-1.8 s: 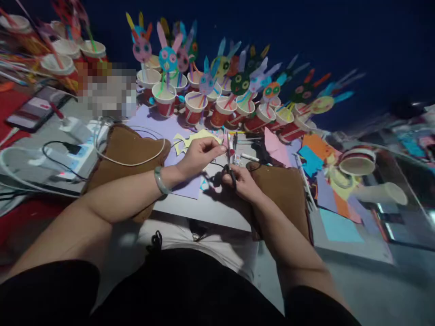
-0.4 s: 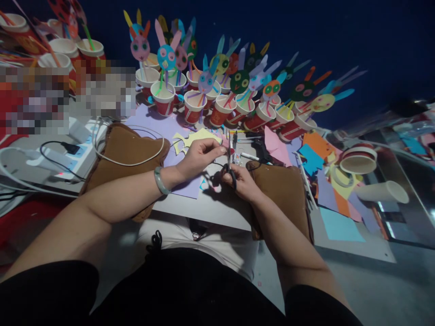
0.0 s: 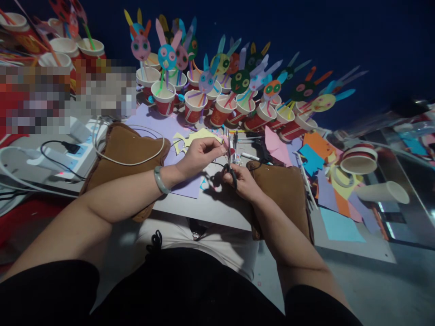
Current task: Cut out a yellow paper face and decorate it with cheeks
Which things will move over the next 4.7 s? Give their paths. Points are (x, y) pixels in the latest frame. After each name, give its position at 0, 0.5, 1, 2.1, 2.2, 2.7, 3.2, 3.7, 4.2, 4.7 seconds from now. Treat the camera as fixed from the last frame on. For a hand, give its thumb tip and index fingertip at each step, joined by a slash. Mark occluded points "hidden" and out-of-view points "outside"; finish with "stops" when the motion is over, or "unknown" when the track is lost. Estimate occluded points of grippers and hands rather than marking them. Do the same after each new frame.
black-handled scissors: (229, 161) (228, 160) (229, 160) (228, 160) (228, 160) (228, 160) (227, 160) (227, 160) (227, 161) (264, 152)
left hand: (230, 147)/(217, 156) (227, 147)/(214, 156) (226, 145)/(219, 154) (225, 145)/(214, 152) (225, 141)/(218, 151) (225, 147)/(215, 151) (223, 146)/(214, 151) (222, 145)/(213, 150) (221, 145)/(213, 150) (222, 141)/(217, 148)
right hand: (221, 175)/(226, 179) (220, 175)/(227, 179) (218, 176)/(226, 179) (217, 177)/(228, 179) (218, 177)/(228, 179) (218, 177)/(229, 180) (218, 177)/(228, 180) (218, 177)/(229, 180) (217, 178)/(230, 180) (264, 161)/(244, 174)

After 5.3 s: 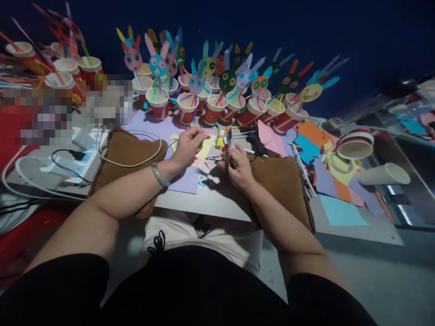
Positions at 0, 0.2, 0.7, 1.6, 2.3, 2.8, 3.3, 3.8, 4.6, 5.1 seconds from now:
black-handled scissors: (228, 152) (240, 145) (238, 146) (242, 147) (225, 155) (223, 156) (224, 156) (288, 147) (225, 156) (224, 155)
small pink paper piece: (208, 134) (214, 140) (222, 152) (221, 148) (219, 142) stops
left hand: (210, 132)/(206, 139) (217, 139)/(210, 146) (226, 153)/(218, 160) (224, 148)/(218, 151) (219, 141)/(216, 145) (220, 144)/(216, 147) stops
right hand: (213, 163)/(221, 165) (222, 152)/(226, 159) (220, 157)/(225, 157) (221, 159)/(227, 160) (212, 172)/(223, 172) (213, 172)/(221, 172) (213, 171)/(221, 174) (307, 126)/(278, 141) (215, 171)/(222, 172) (216, 169)/(221, 173)

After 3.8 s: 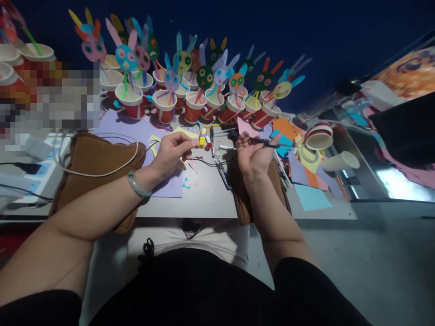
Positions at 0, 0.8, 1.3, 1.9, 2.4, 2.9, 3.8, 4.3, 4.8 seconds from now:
black-handled scissors: (266, 143) (207, 156) stops
right hand: (282, 123)/(257, 138) (198, 173)/(206, 172) stops

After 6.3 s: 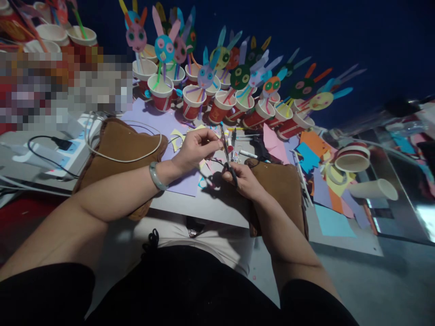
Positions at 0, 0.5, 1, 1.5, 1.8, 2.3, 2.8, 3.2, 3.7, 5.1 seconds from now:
small pink paper piece: (222, 144) (220, 140) (222, 143) (222, 142) (220, 140) (222, 143) (222, 144) (222, 143) (216, 135) (220, 140)
left hand: (225, 143)/(216, 146) (223, 138)/(216, 144) (225, 143)/(216, 147) (224, 141)/(215, 147) (222, 138)/(215, 144) (223, 143)/(215, 147) (222, 144)/(216, 148) (222, 143)/(214, 148) (220, 131)/(217, 144) (222, 140)/(214, 146)

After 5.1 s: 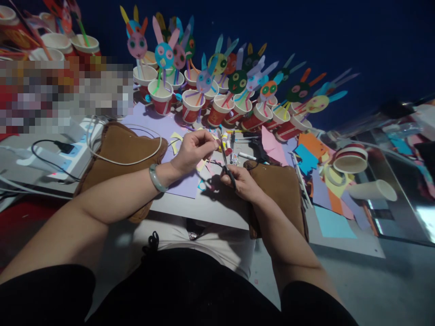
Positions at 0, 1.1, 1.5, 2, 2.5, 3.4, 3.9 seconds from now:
left hand: (220, 143)/(212, 149) (221, 146)/(213, 152) (220, 144)/(212, 151) (223, 144)/(215, 148) (220, 146)/(212, 150) (218, 129)/(215, 146) (221, 146)/(212, 151)

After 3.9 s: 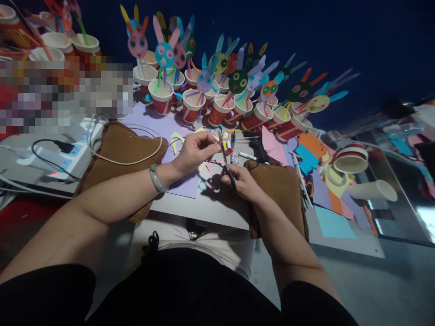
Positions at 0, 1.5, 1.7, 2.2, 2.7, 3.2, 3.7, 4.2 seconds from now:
small pink paper piece: (220, 146) (217, 141) (212, 134) (219, 144) (219, 145) (216, 141) (218, 143) (219, 145)
left hand: (222, 146)/(212, 151) (220, 137)/(214, 146) (219, 129)/(216, 145) (220, 146)/(214, 149) (219, 146)/(213, 149) (217, 137)/(214, 146) (221, 143)/(214, 148) (219, 146)/(212, 151)

